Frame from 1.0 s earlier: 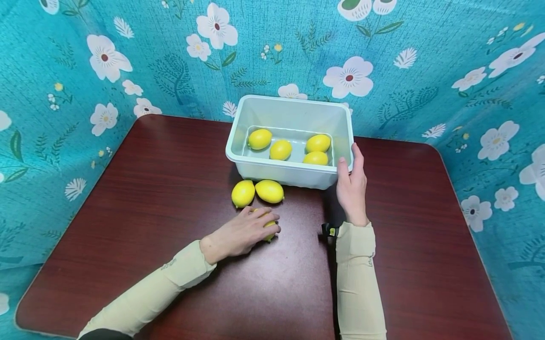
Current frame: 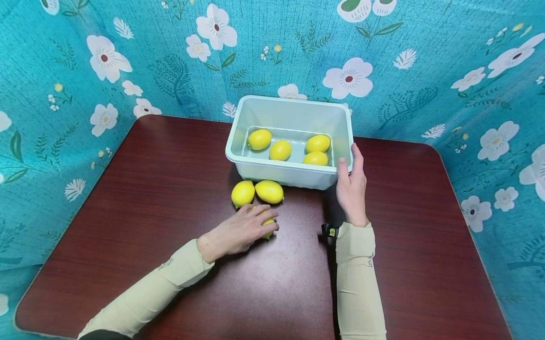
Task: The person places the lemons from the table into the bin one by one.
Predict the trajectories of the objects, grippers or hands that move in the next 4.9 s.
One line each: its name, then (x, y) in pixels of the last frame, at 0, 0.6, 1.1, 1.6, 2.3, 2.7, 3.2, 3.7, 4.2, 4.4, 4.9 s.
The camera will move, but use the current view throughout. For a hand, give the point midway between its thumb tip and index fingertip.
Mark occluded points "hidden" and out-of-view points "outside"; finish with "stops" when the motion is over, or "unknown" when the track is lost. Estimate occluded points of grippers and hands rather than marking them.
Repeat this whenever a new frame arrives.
yellow lemon: (263, 224) (263, 222) (263, 220) (264, 217) (264, 213) (264, 209) (262, 205) (261, 200) (262, 196) (262, 193) (260, 187)
left hand: (275, 232) (273, 230) (273, 228) (273, 224) (273, 219) (273, 215) (271, 213) (270, 207) (270, 203) (269, 200) (267, 192)

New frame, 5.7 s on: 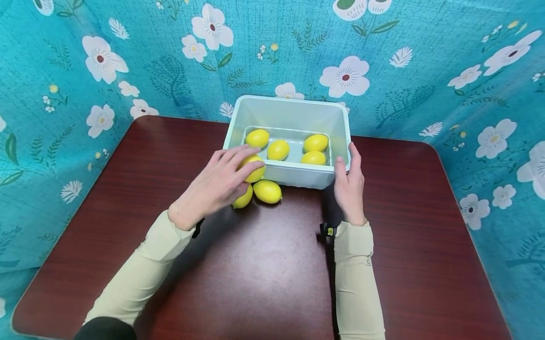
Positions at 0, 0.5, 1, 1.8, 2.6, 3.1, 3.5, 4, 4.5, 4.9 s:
yellow lemon: (251, 169) (245, 160) (247, 153) (247, 145) (251, 142) (253, 142) (254, 144) stops
left hand: (258, 175) (253, 167) (254, 157) (256, 149) (261, 145) (261, 144) (262, 146) (256, 149) (254, 154) (250, 155)

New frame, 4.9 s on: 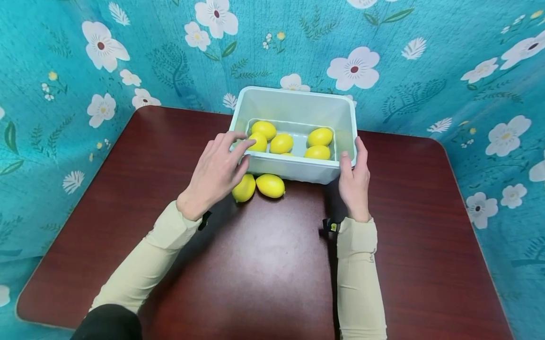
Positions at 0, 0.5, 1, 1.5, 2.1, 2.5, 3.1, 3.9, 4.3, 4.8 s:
left hand: (255, 150) (254, 156) (257, 169) (259, 181) (260, 184) (258, 186) (254, 187) stops

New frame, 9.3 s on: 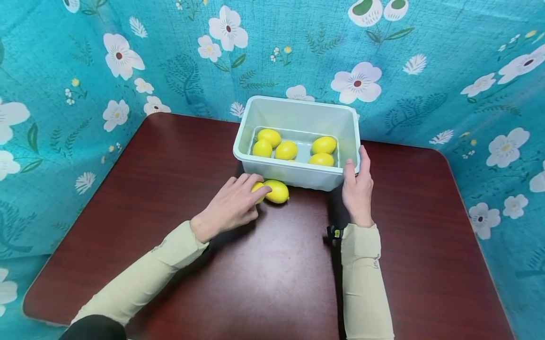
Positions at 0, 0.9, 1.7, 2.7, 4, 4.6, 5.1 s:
yellow lemon: (255, 192) (262, 186) (268, 182) (280, 171) (286, 152) (288, 148) (291, 149)
left hand: (266, 198) (273, 191) (278, 188) (289, 181) (294, 159) (297, 154) (301, 154)

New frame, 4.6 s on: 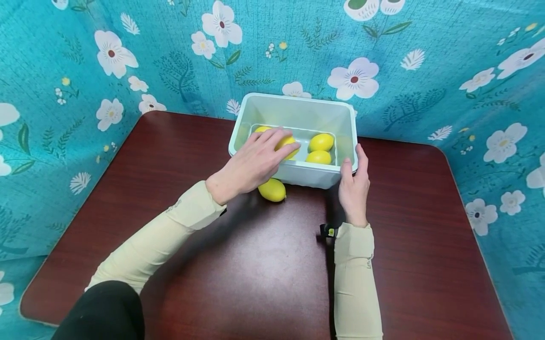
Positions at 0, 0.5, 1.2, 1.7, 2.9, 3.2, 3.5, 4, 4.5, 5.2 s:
yellow lemon: (284, 146) (287, 147) (279, 150) (270, 155) stops
left hand: (293, 152) (296, 153) (290, 151) (285, 156) (285, 195) (280, 199) stops

